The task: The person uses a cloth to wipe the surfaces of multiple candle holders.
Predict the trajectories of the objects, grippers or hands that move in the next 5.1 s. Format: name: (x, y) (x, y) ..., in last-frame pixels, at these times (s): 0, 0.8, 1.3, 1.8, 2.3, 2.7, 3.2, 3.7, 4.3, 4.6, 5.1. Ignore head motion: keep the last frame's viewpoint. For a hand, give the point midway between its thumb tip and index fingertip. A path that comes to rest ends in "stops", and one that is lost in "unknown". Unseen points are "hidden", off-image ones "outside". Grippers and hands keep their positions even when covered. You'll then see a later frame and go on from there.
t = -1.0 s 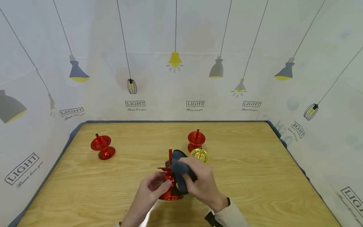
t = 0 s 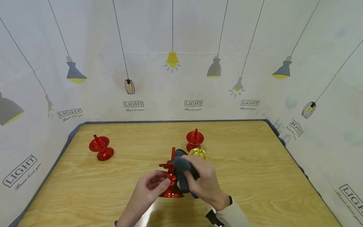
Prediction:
red metal candle holder: (171, 177) (170, 183) (171, 182) (170, 181) (168, 180) (168, 180) (168, 186) (171, 181) (169, 182) (172, 181) (169, 184)
right hand: (180, 161) (181, 163) (180, 165) (183, 163) (179, 165) (180, 164) (178, 169) (179, 166) stops

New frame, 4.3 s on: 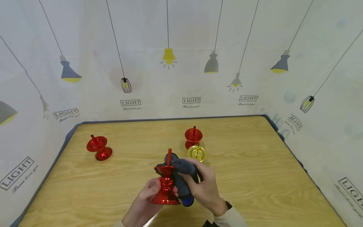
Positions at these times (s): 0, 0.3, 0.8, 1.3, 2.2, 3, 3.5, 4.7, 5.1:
red metal candle holder: (167, 181) (171, 180) (168, 182) (168, 180) (170, 178) (162, 173) (165, 176) (174, 178) (172, 175)
dark gray and blue cloth: (183, 177) (183, 173) (183, 175) (179, 172) (181, 171) (182, 179) (181, 182) (190, 185) (189, 185)
left hand: (171, 175) (172, 175) (172, 174) (172, 174) (171, 175) (165, 169) (168, 171) (176, 170) (172, 173)
right hand: (180, 164) (180, 164) (180, 164) (177, 163) (179, 161) (184, 165) (179, 175) (188, 173) (186, 170)

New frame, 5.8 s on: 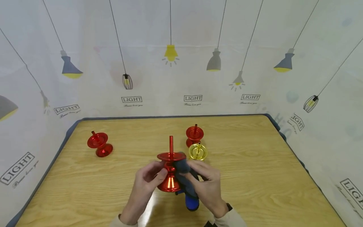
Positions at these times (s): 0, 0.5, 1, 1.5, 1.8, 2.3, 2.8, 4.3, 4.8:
red metal candle holder: (171, 168) (170, 171) (169, 170) (171, 172) (171, 174) (169, 172) (170, 174) (164, 162) (166, 161)
dark gray and blue cloth: (187, 180) (186, 179) (186, 180) (186, 180) (188, 184) (186, 180) (187, 184) (179, 171) (181, 170)
left hand: (171, 166) (173, 165) (170, 167) (174, 169) (172, 170) (173, 168) (171, 169) (167, 160) (166, 158)
right hand: (184, 165) (184, 168) (182, 167) (183, 168) (184, 167) (183, 168) (184, 169) (175, 158) (176, 157)

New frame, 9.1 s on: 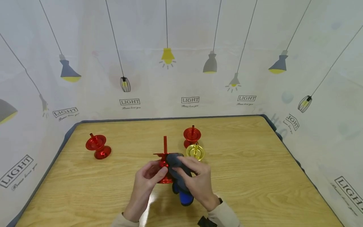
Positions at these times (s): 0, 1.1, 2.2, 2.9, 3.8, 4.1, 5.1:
red metal candle holder: (165, 164) (164, 163) (162, 165) (164, 164) (163, 173) (162, 171) (167, 140)
dark gray and blue cloth: (180, 175) (178, 172) (177, 175) (179, 175) (178, 182) (182, 184) (213, 199)
left hand: (167, 162) (165, 161) (167, 163) (167, 164) (168, 169) (168, 167) (169, 139)
right hand: (175, 161) (175, 161) (173, 164) (175, 162) (174, 169) (184, 167) (218, 185)

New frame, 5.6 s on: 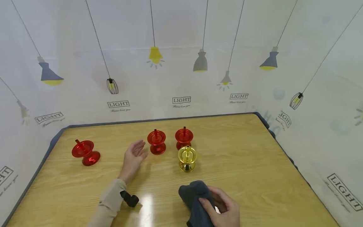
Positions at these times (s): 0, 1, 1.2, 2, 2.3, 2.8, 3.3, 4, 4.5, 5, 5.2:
red metal candle holder: (86, 153) (87, 154) (92, 154) (163, 185) (166, 189) (167, 203) (167, 189) (160, 197) (161, 183) (157, 194) (159, 188)
dark gray and blue cloth: (197, 204) (196, 201) (194, 201) (192, 191) (190, 196) (188, 199) (188, 191) (183, 199) (180, 189) (179, 194) (178, 190)
left hand: (147, 144) (86, 148) (93, 148) (170, 182) (174, 188) (175, 193) (173, 187) (168, 192) (167, 183) stops
right hand: (201, 189) (199, 189) (197, 187) (192, 167) (185, 175) (179, 181) (181, 171) (176, 181) (176, 172) (172, 178) (173, 175)

